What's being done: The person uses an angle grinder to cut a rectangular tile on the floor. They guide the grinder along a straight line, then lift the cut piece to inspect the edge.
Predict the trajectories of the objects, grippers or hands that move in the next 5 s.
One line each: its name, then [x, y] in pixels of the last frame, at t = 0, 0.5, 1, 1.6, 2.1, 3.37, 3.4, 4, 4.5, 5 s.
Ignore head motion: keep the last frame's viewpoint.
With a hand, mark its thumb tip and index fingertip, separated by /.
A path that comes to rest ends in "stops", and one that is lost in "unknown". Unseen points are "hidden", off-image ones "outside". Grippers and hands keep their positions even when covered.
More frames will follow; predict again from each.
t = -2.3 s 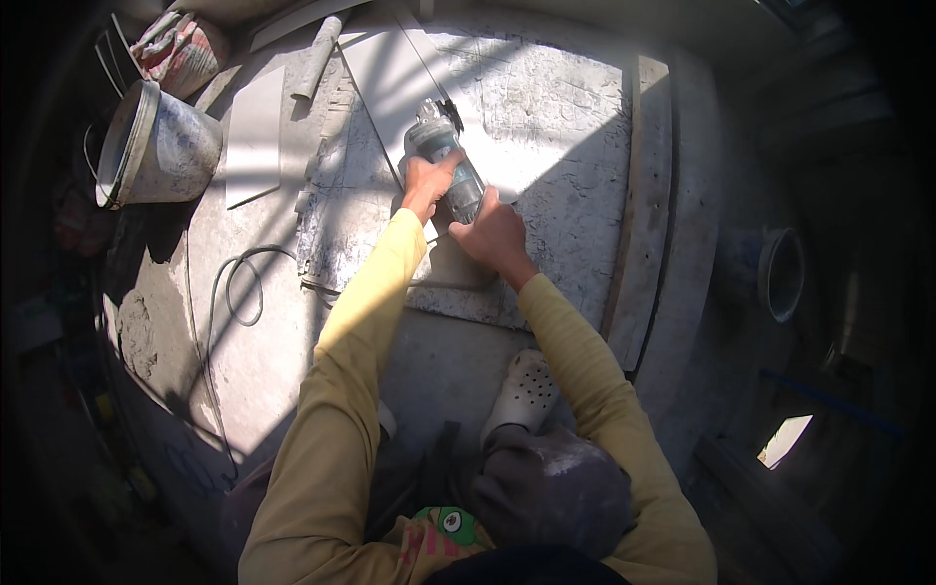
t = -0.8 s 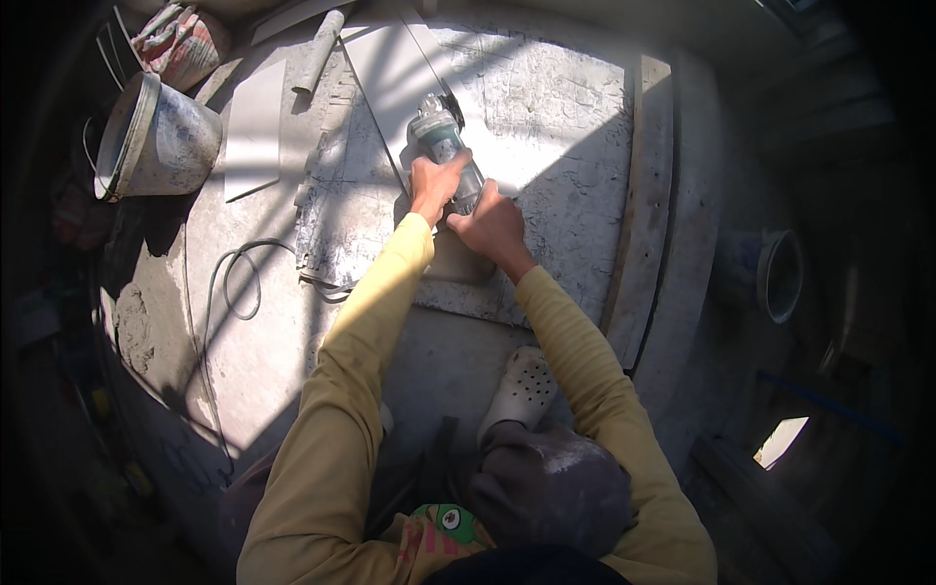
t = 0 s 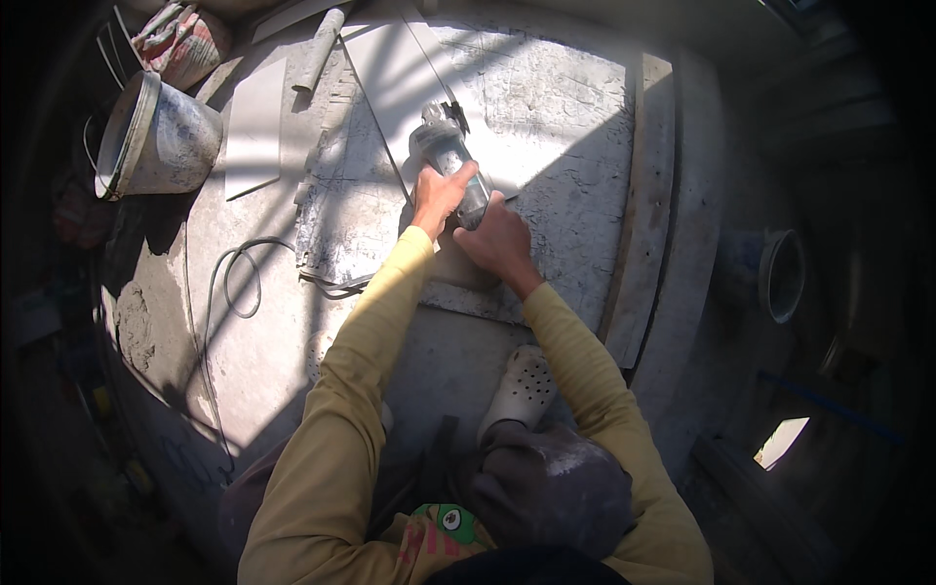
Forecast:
teal and grey angle grinder: [452, 162] [452, 160] [456, 168] [458, 171] [452, 158] [461, 181] [460, 179] [454, 163] [462, 181] [463, 181]
left hand: [473, 165]/[456, 171] [472, 161]/[460, 176] [477, 172]/[458, 184] [480, 175]/[460, 189] [471, 159]/[459, 176] [481, 184]/[463, 198] [481, 182]/[462, 196] [473, 164]/[460, 177] [485, 184]/[466, 196] [484, 184]/[466, 196]
right hand: [459, 232]/[491, 210] [458, 228]/[489, 208] [462, 239]/[492, 215] [462, 243]/[494, 222] [458, 227]/[491, 206] [468, 254]/[497, 231] [467, 252]/[497, 229] [461, 230]/[493, 207] [467, 252]/[498, 227] [470, 254]/[499, 228]

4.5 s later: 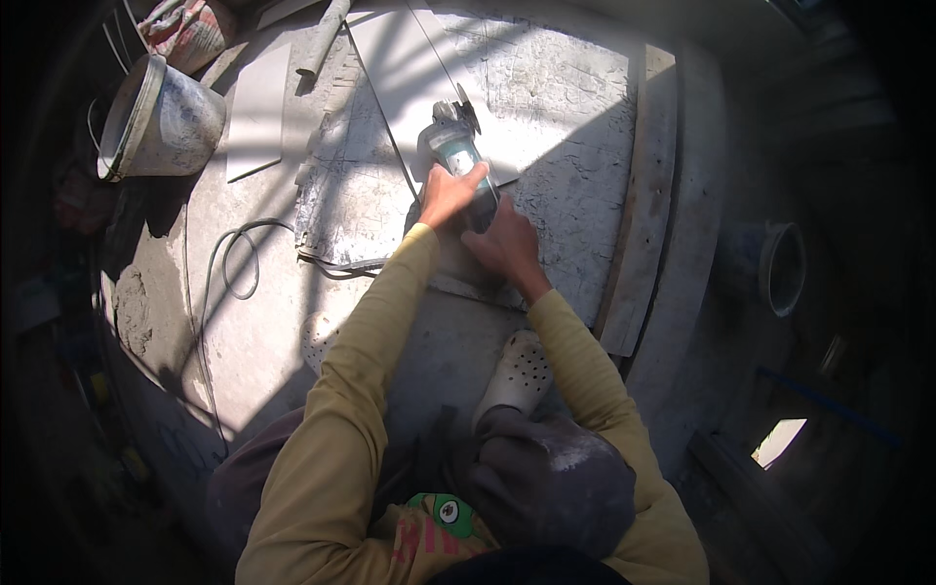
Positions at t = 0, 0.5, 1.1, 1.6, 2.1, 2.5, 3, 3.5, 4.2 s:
teal and grey angle grinder: [462, 164] [464, 164] [458, 152] [463, 166] [468, 175] [470, 180] [463, 165] [460, 158] [469, 181]
left hand: [486, 167]/[466, 180] [485, 167]/[466, 179] [480, 153]/[459, 168] [486, 168]/[465, 179] [492, 178]/[471, 186] [494, 184]/[475, 189] [487, 166]/[469, 178] [483, 158]/[460, 167] [495, 185]/[465, 184]
right hand: [466, 235]/[498, 211] [468, 236]/[499, 212] [463, 220]/[494, 198] [469, 239]/[501, 210] [473, 247]/[505, 221] [475, 253]/[506, 227] [471, 235]/[499, 212] [467, 227]/[496, 204] [475, 252]/[506, 226]

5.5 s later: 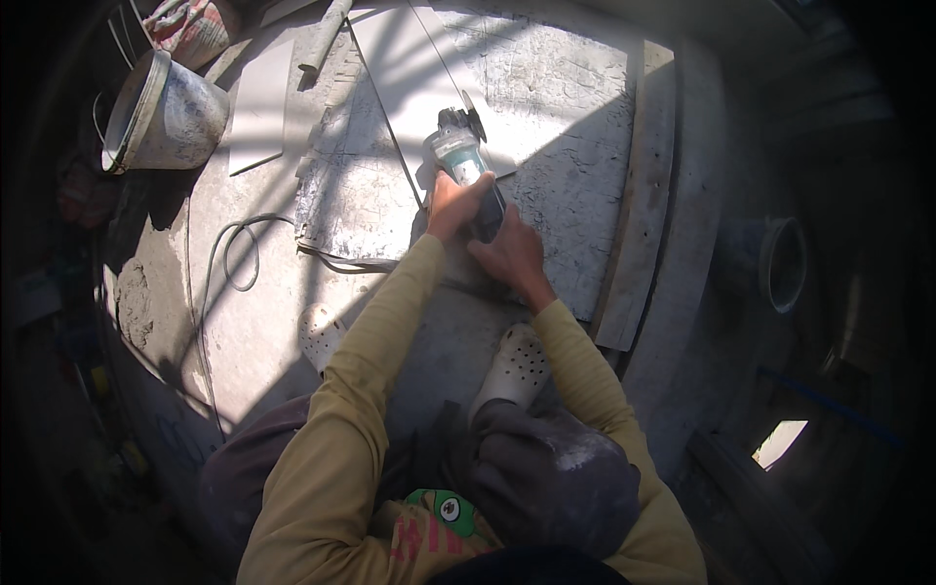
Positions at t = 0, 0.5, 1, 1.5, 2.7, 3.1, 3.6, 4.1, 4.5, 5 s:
teal and grey angle grinder: [468, 173] [472, 181] [462, 159] [468, 174] [468, 171] [465, 164] [473, 178] [479, 194] [484, 206] [487, 214]
left hand: [490, 176]/[460, 175] [496, 184]/[468, 181] [485, 161]/[463, 170] [492, 177]/[465, 177] [488, 173]/[467, 175] [487, 166]/[466, 172] [493, 183]/[464, 185] [501, 201]/[466, 206] [505, 214]/[471, 216] [510, 222]/[475, 224]
right hand: [472, 244]/[504, 216] [477, 252]/[508, 225] [468, 228]/[497, 206] [472, 246]/[503, 219] [473, 241]/[503, 218] [470, 233]/[500, 211] [476, 251]/[508, 224] [483, 268]/[514, 239] [487, 280]/[520, 247] [490, 288]/[522, 257]

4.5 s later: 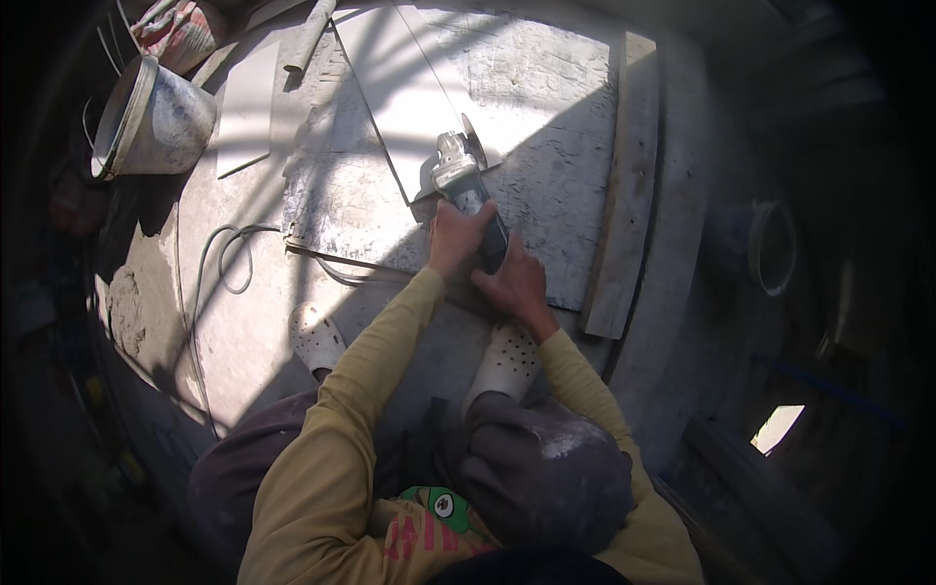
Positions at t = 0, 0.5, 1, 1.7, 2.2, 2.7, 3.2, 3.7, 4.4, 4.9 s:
teal and grey angle grinder: [469, 199] [473, 207] [476, 214] [463, 183] [451, 160] [464, 186] [469, 198] [457, 169] [460, 176] [465, 190]
left hand: [491, 206]/[457, 210] [496, 214]/[461, 218] [502, 222]/[464, 227] [484, 190]/[456, 196] [473, 160]/[459, 179] [486, 191]/[457, 201] [488, 204]/[458, 209] [477, 173]/[464, 187] [484, 178]/[468, 194] [485, 195]/[456, 203]
right hand: [475, 272]/[507, 239] [478, 281]/[509, 248] [482, 290]/[511, 257] [473, 256]/[500, 230] [459, 230]/[488, 207] [471, 258]/[501, 229] [476, 271]/[505, 246] [464, 240]/[492, 219] [467, 248]/[495, 222] [472, 263]/[502, 237]

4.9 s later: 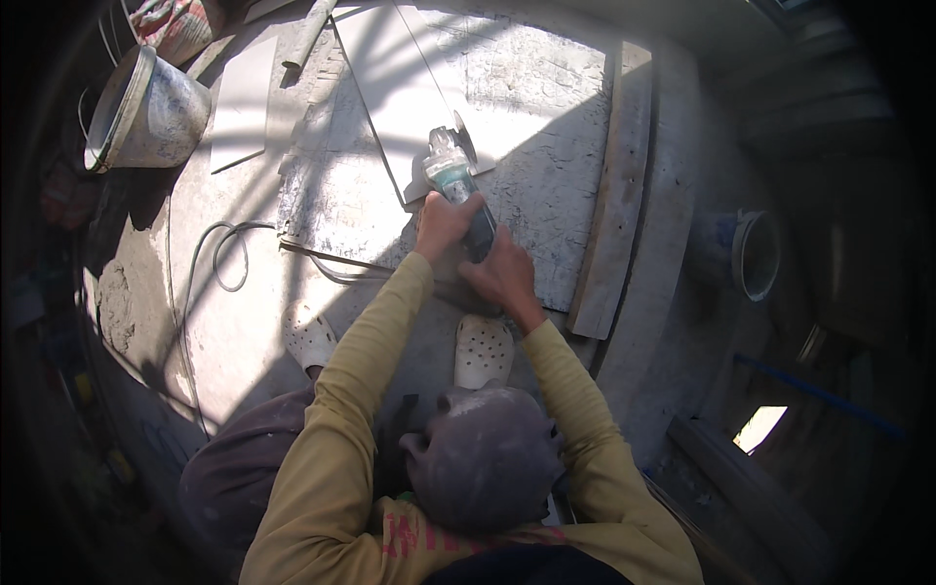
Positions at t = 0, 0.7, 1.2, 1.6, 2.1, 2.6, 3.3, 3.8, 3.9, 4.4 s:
teal and grey angle grinder: [459, 192] [454, 174] [463, 200] [455, 181] [458, 190] [463, 201] [457, 183] [468, 211] [471, 216] [470, 221]
left hand: [478, 198]/[449, 204] [474, 178]/[460, 191] [478, 203]/[457, 215] [476, 185]/[459, 197] [479, 195]/[452, 204] [486, 208]/[455, 215] [476, 187]/[457, 201] [492, 217]/[465, 225] [496, 223]/[467, 229] [495, 226]/[468, 230]
right hand: [465, 264]/[494, 239] [458, 245]/[487, 223] [468, 272]/[496, 246] [461, 252]/[488, 229] [464, 261]/[492, 235] [470, 274]/[497, 250] [463, 254]/[491, 230] [472, 283]/[502, 255] [473, 288]/[503, 260] [477, 292]/[504, 266]

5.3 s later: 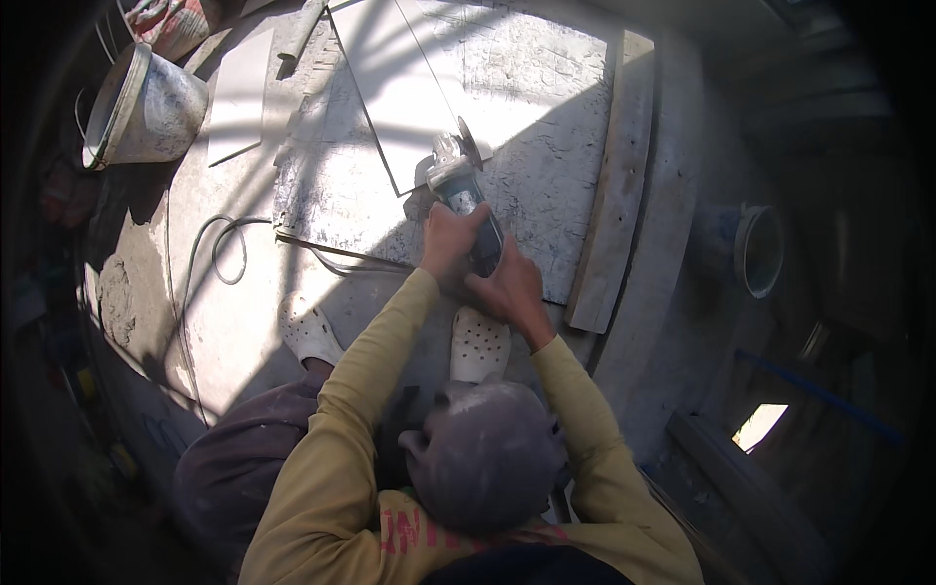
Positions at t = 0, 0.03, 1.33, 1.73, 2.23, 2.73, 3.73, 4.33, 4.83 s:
teal and grey angle grinder: [464, 202] [464, 203] [464, 199] [462, 196] [458, 180] [467, 207] [464, 197] [463, 195] [469, 212]
left hand: [487, 206]/[462, 214] [488, 209]/[463, 217] [488, 205]/[474, 217] [487, 200]/[470, 212] [480, 185]/[454, 196] [490, 213]/[464, 218] [488, 205]/[461, 210] [487, 197]/[468, 208] [491, 219]/[460, 224]
right hand: [465, 272]/[499, 245] [466, 275]/[499, 248] [467, 272]/[499, 247] [466, 269]/[496, 245] [462, 252]/[491, 225] [469, 280]/[502, 252] [464, 268]/[498, 239] [468, 268]/[498, 243] [475, 285]/[505, 255]

